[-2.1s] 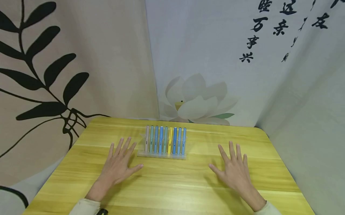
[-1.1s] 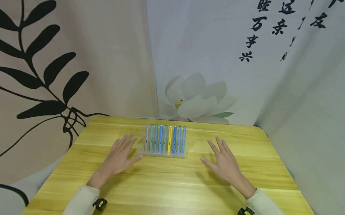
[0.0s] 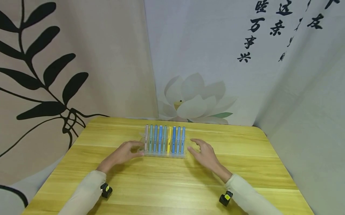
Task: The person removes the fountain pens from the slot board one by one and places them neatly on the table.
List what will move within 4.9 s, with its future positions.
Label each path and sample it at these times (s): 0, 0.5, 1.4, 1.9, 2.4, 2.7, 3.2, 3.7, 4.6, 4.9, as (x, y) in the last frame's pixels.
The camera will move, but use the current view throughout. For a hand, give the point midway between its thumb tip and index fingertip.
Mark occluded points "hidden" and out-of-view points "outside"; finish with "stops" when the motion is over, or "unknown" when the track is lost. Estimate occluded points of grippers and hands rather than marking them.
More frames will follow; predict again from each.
light blue fountain pen: (183, 141) (183, 141) (183, 141) (184, 138) (188, 137) (192, 139) (197, 144) (202, 150) (205, 159) (204, 161)
right hand: (186, 143) (182, 142) (179, 141) (180, 139) (185, 137) (188, 139) (194, 143) (198, 148) (201, 156) (201, 157)

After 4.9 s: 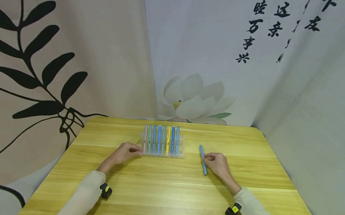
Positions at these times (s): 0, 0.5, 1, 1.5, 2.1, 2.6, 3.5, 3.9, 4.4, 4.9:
light blue fountain pen: (177, 140) (177, 140) (177, 140) (177, 140) (177, 140) (178, 140) (178, 139) (179, 138) (187, 138) (195, 140)
right hand: (200, 157) (199, 157) (194, 150) (184, 146) (177, 143) (174, 144) (174, 142) (175, 140) (183, 141) (192, 143)

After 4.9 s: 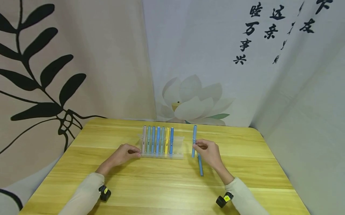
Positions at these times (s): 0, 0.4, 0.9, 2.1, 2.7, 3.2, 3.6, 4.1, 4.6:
light blue fountain pen: (194, 141) (201, 142) (205, 147) (206, 159) stops
right hand: (190, 144) (196, 145) (201, 149) (203, 159) (201, 160) (202, 155) (196, 148) (183, 144) (174, 144)

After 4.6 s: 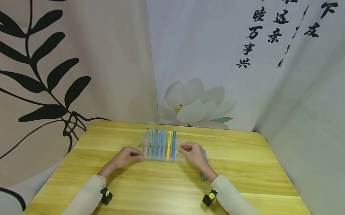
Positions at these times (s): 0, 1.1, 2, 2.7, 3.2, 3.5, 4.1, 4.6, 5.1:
darker blue fountain pen: (174, 145) (174, 145) (176, 141) (187, 143) (196, 146) (202, 147) (208, 152) (211, 158) (211, 162)
right hand: (176, 147) (170, 147) (172, 143) (183, 145) (193, 147) (198, 149) (204, 154) (208, 159) (208, 163)

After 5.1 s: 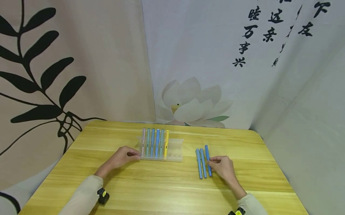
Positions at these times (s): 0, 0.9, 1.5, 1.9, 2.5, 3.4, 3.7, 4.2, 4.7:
yellow fountain pen: (167, 145) (167, 145) (167, 145) (167, 145) (167, 145) (166, 144) (166, 144) (167, 141) (174, 140)
right hand: (205, 162) (205, 161) (195, 147) (183, 146) (170, 147) (162, 148) (162, 148) (163, 144) (170, 143)

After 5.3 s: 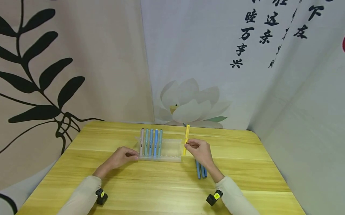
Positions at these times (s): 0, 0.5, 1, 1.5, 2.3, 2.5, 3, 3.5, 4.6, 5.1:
yellow fountain pen: (186, 140) (196, 144) (208, 147) (212, 153) (212, 162) (211, 162) stops
right hand: (182, 144) (192, 146) (203, 150) (208, 156) (208, 163) (207, 163) (207, 164) (208, 162) (183, 147) (171, 147)

